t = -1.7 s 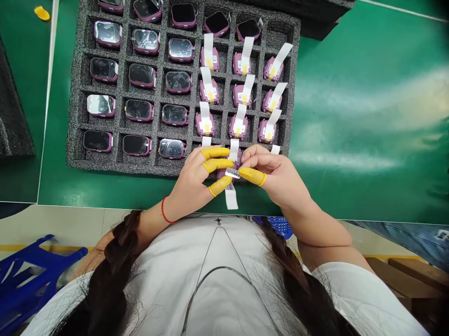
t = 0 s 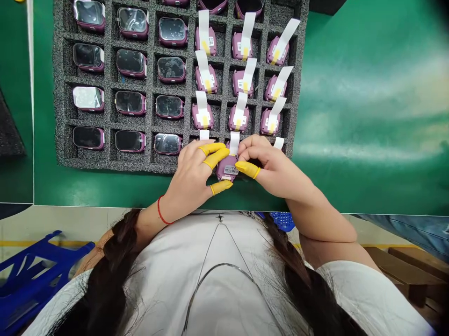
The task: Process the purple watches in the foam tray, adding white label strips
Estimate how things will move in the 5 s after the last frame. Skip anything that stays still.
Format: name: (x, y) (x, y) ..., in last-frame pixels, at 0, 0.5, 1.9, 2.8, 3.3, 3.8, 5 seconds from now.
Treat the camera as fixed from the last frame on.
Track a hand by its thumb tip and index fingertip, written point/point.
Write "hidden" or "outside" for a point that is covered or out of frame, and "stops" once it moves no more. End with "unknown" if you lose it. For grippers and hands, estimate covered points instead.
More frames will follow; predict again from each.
purple watch: (227, 169) (227, 169) (227, 171) (258, 71) (281, 0) hidden (279, 13)
purple watch: (249, 7) (249, 7) (249, 7) (249, 7) outside outside (224, 164)
left hand: (233, 183)/(232, 153) (236, 182)/(228, 154) (219, 180)/(227, 151) (213, 188)/(214, 153) unknown
right hand: (236, 165)/(240, 170) (233, 164)/(238, 172) (225, 155)/(232, 160) unknown

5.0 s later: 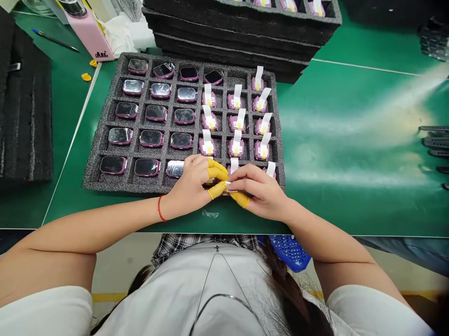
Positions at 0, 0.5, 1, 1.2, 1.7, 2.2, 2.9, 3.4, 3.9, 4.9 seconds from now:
purple watch: (228, 184) (230, 183) (227, 185) (227, 183) (227, 184) (227, 185) (227, 185) (226, 185) (236, 164) (234, 81)
left hand: (225, 182)/(226, 180) (227, 183)/(226, 186) (225, 192)/(224, 197) (227, 194)/(223, 185) (228, 193)/(229, 169) (229, 193)/(230, 171) (230, 193)/(231, 171) (217, 195)/(229, 169) (239, 166)/(241, 155) unknown
right hand: (231, 192)/(229, 193) (237, 184)/(231, 184) (255, 180)/(260, 183) (240, 177)/(246, 182) (233, 181)/(236, 187) (233, 182)/(236, 187) (232, 180)/(234, 177) (226, 174)/(230, 179) (265, 148)/(261, 156) (267, 148)/(260, 153)

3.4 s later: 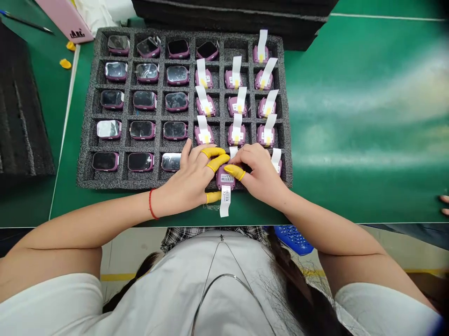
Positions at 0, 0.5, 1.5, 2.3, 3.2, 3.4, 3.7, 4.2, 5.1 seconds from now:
purple watch: (226, 176) (235, 153) (231, 53) stops
purple watch: (207, 49) (207, 49) hidden (225, 174) stops
left hand: (216, 187)/(228, 159) (239, 155)/(240, 143) unknown
right hand: (224, 166)/(229, 169) (268, 133)/(263, 142) (270, 133)/(262, 139) (233, 188)/(225, 190) (233, 180)/(224, 185) (235, 179)/(226, 185) (233, 179)/(225, 181) (234, 182)/(229, 183) (255, 177)/(253, 181)

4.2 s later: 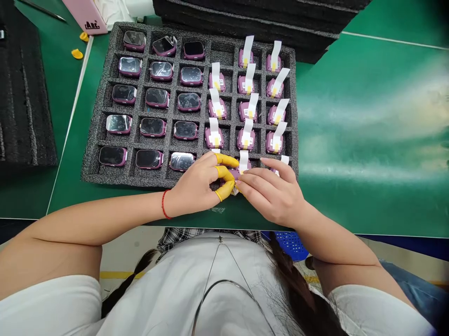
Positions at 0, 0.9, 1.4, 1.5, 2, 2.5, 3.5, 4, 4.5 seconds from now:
purple watch: (234, 176) (232, 179) (230, 179) (230, 179) (230, 181) (230, 181) (231, 182) (230, 185) (239, 179)
left hand: (231, 180)/(231, 185) (229, 187)/(232, 189) (232, 192)/(234, 164) (232, 192)/(235, 163) (236, 194)/(236, 166) (237, 194)/(236, 166) (236, 194)/(236, 167) (223, 197)/(237, 166) (233, 186)/(243, 177)
right hand: (245, 186)/(238, 187) (267, 183)/(265, 187) (239, 175)/(242, 182) (238, 175)/(242, 184) (237, 178)/(241, 185) (237, 178)/(241, 186) (240, 176)/(243, 183) (227, 173)/(236, 175) (270, 157)/(267, 163)

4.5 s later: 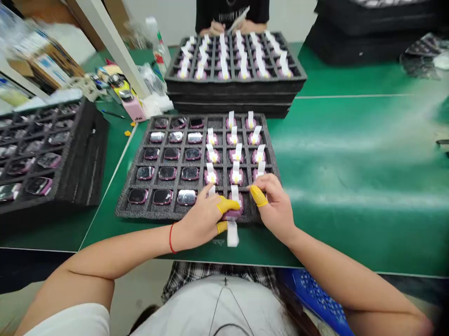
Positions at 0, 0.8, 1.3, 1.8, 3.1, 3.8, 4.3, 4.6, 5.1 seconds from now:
purple watch: (232, 209) (214, 122) stops
purple watch: (196, 122) (197, 120) (198, 119) (231, 203) (228, 209) (230, 208) (230, 208) (228, 212) (229, 213)
left hand: (228, 215)/(235, 207) (217, 115)/(213, 111) (206, 119)/(198, 118) unknown
right hand: (249, 189)/(248, 194) (255, 184)/(253, 188) (250, 186)/(251, 189) (230, 202)/(232, 195) (230, 222)/(227, 221) (234, 212)/(231, 215) (238, 217)/(237, 222) (240, 206)/(248, 208) (236, 212)/(237, 216)

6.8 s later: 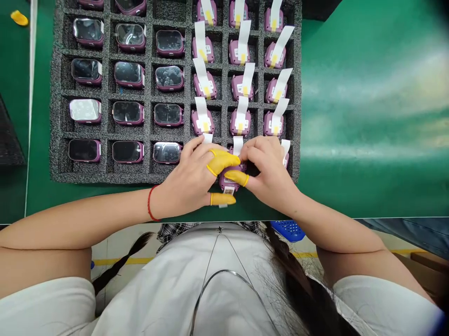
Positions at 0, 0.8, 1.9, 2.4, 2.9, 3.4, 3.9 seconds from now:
purple watch: (230, 178) (234, 111) hidden (167, 1) stops
purple watch: (170, 42) (170, 42) (163, 18) (237, 168) (231, 171) stops
left hand: (230, 193)/(237, 163) (228, 115)/(229, 99) (162, 32)/(162, 11) (230, 179)/(242, 154) (224, 173)/(224, 174) (227, 175)/(227, 177) (227, 174)/(227, 176)
right hand: (225, 172)/(236, 166) (273, 139)/(267, 137) (260, 143)/(252, 144) (240, 164)/(243, 164) (236, 189)/(230, 190) (236, 179)/(226, 180) (239, 184)/(232, 189)

